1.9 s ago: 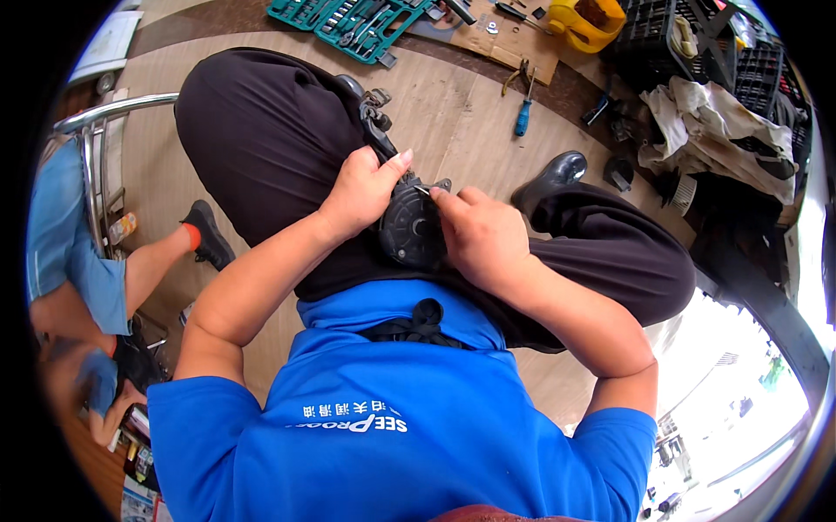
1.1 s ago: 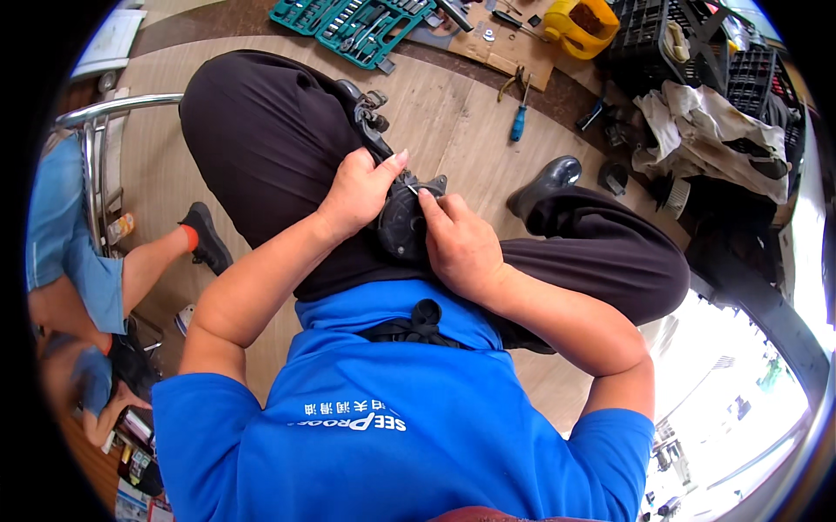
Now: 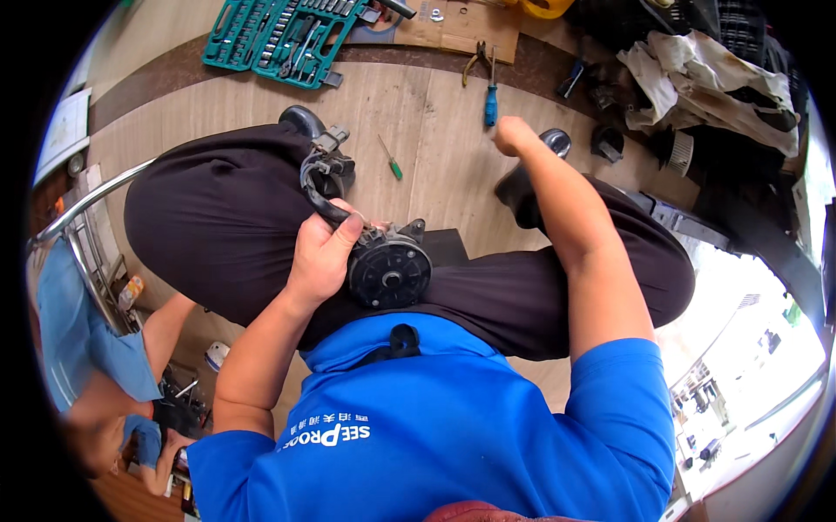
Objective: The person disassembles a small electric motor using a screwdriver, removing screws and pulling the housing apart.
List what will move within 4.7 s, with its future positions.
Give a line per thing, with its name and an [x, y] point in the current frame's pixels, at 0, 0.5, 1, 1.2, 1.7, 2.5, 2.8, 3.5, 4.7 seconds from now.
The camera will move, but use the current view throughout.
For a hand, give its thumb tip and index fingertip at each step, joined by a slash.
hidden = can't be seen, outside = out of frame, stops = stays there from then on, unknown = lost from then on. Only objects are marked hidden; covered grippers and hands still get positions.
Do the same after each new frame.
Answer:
small green-handled screwdriver: [391, 159] [397, 200] [405, 243] [408, 260] [390, 243] [397, 250] [396, 250] [411, 257] [409, 249]
left hand: [355, 213]/[360, 228] [357, 206]/[361, 223] [370, 205]/[372, 219] [370, 202]/[374, 229] [367, 197]/[367, 222] [363, 202]/[366, 227] stops
right hand: [493, 138]/[500, 137] [386, 158]/[389, 152] [464, 214]/[437, 195] [438, 279]/[419, 258] [420, 272]/[400, 247] [426, 274]/[408, 254] [427, 270]/[406, 249] [439, 276]/[419, 256] [433, 269]/[419, 253]

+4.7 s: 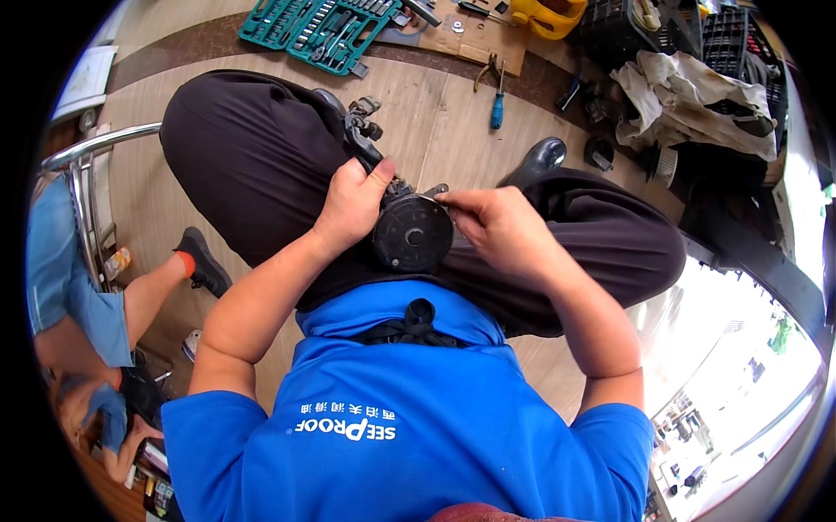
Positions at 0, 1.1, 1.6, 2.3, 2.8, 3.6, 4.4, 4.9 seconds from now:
round black electric motor: [413, 232] [409, 243] [409, 241] [413, 238] [406, 232] [421, 233] [430, 238] [435, 240]
black wiring harness with connectors: [361, 134] [385, 138] [384, 138] [380, 137] [387, 136] [371, 141] [423, 119] [484, 95]
small green-handled screwdriver: [432, 198] hidden [409, 216] [418, 211] [432, 198] [454, 178] [408, 110] [489, 63]
left hand: [387, 157]/[386, 184] [411, 162]/[401, 188] [411, 164]/[404, 185] [406, 164]/[400, 183] [412, 162]/[403, 184] [399, 160]/[393, 184] [432, 211]/[434, 185] [434, 238]/[445, 210]
right hand: [455, 216]/[441, 204] [436, 228]/[433, 225] [440, 243]/[420, 216] [451, 241]/[432, 215] [429, 236]/[431, 227] [450, 197]/[460, 192] [407, 140]/[422, 146] [486, 58]/[482, 75]

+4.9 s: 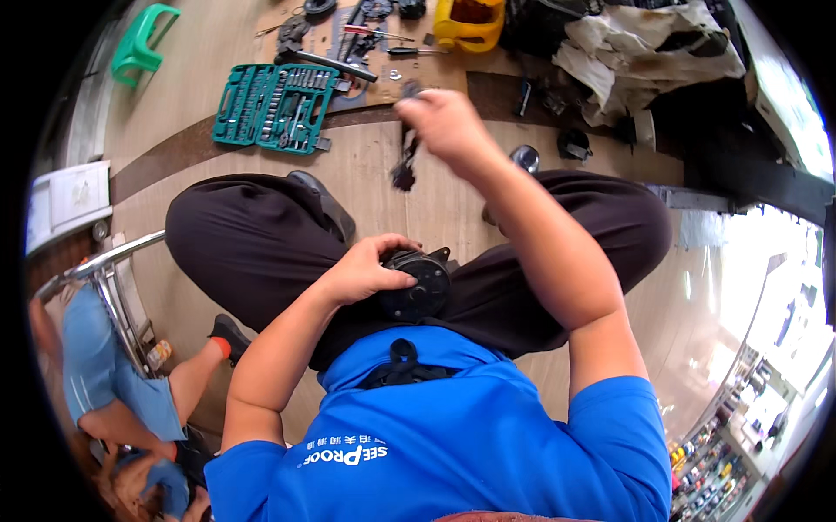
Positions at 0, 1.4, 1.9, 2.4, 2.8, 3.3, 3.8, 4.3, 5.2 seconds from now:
round black electric motor: [414, 283] [408, 271] [318, 133] [306, 142] [313, 142] [311, 142] [310, 148] [304, 147] [292, 139]
black wiring harness with connectors: [409, 141] [459, 86] [474, 78] [431, 94] [433, 101] [427, 104] [425, 104] [428, 104] [424, 111]
small green-handled screwdriver: [402, 110] [482, 70] [502, 56] [465, 68] [463, 82] [455, 82] [452, 86] [458, 84] [455, 91]
left hand: [410, 282]/[418, 253] [406, 277]/[411, 235] [325, 155]/[295, 93] [314, 166]/[286, 113] [322, 170]/[292, 114] [323, 168]/[286, 113] [315, 159]/[274, 111] [300, 150]/[267, 117] [259, 133]/[281, 119]
right hand: [397, 107]/[402, 123] [487, 71]/[468, 73] [506, 67]/[484, 68] [458, 75]/[446, 88] [453, 87]/[443, 100] [442, 91]/[434, 105] stops

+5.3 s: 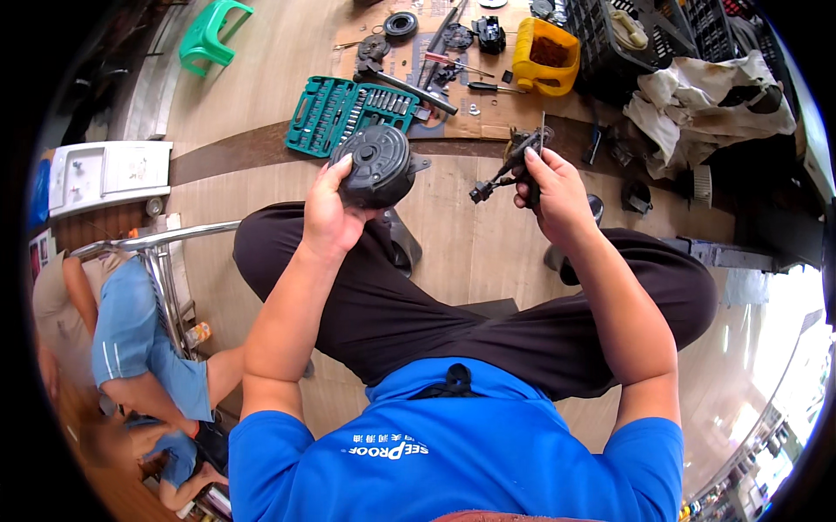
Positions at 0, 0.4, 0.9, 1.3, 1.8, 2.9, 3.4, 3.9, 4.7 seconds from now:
round black electric motor: [376, 166] [369, 164] [346, 151] [344, 151] [367, 161] [373, 162] [375, 165] [374, 166] [378, 178]
black wiring harness with connectors: [509, 163] [506, 164] [511, 164] [510, 165] [510, 170] [569, 163] [536, 152] [516, 167] [574, 127]
small green-handled screwdriver: [539, 147] [537, 149] [535, 149] [532, 159] [530, 160] [593, 125] [576, 128] [541, 153] [579, 152]
left hand: [343, 157]/[369, 147] [335, 156]/[362, 144] [306, 155]/[339, 136] [305, 156]/[331, 136] [344, 164]/[333, 141] [352, 164]/[340, 145] [356, 165]/[343, 147] [356, 165]/[343, 147] [357, 178]/[344, 159]
right hand: [527, 149]/[518, 162] [524, 151]/[518, 164] [522, 153]/[515, 166] [520, 155]/[512, 169] [516, 158]/[511, 172] [602, 137]/[579, 145] [579, 130]/[558, 130] [532, 147]/[528, 157] [589, 144]/[583, 137]

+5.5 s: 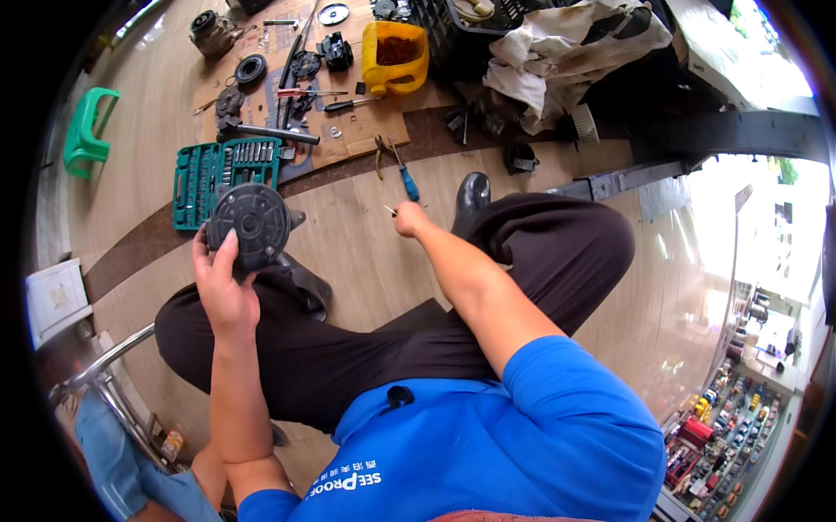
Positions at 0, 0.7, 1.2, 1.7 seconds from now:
round black electric motor: [249, 227] [256, 184] [275, 185] [278, 185]
left hand: [226, 233]/[215, 216] [207, 203]/[243, 169] [244, 200]/[235, 171] [216, 220]/[223, 179]
right hand: [395, 214]/[396, 211] [307, 151]/[307, 166] [315, 139]/[316, 181] [314, 138]/[315, 185]

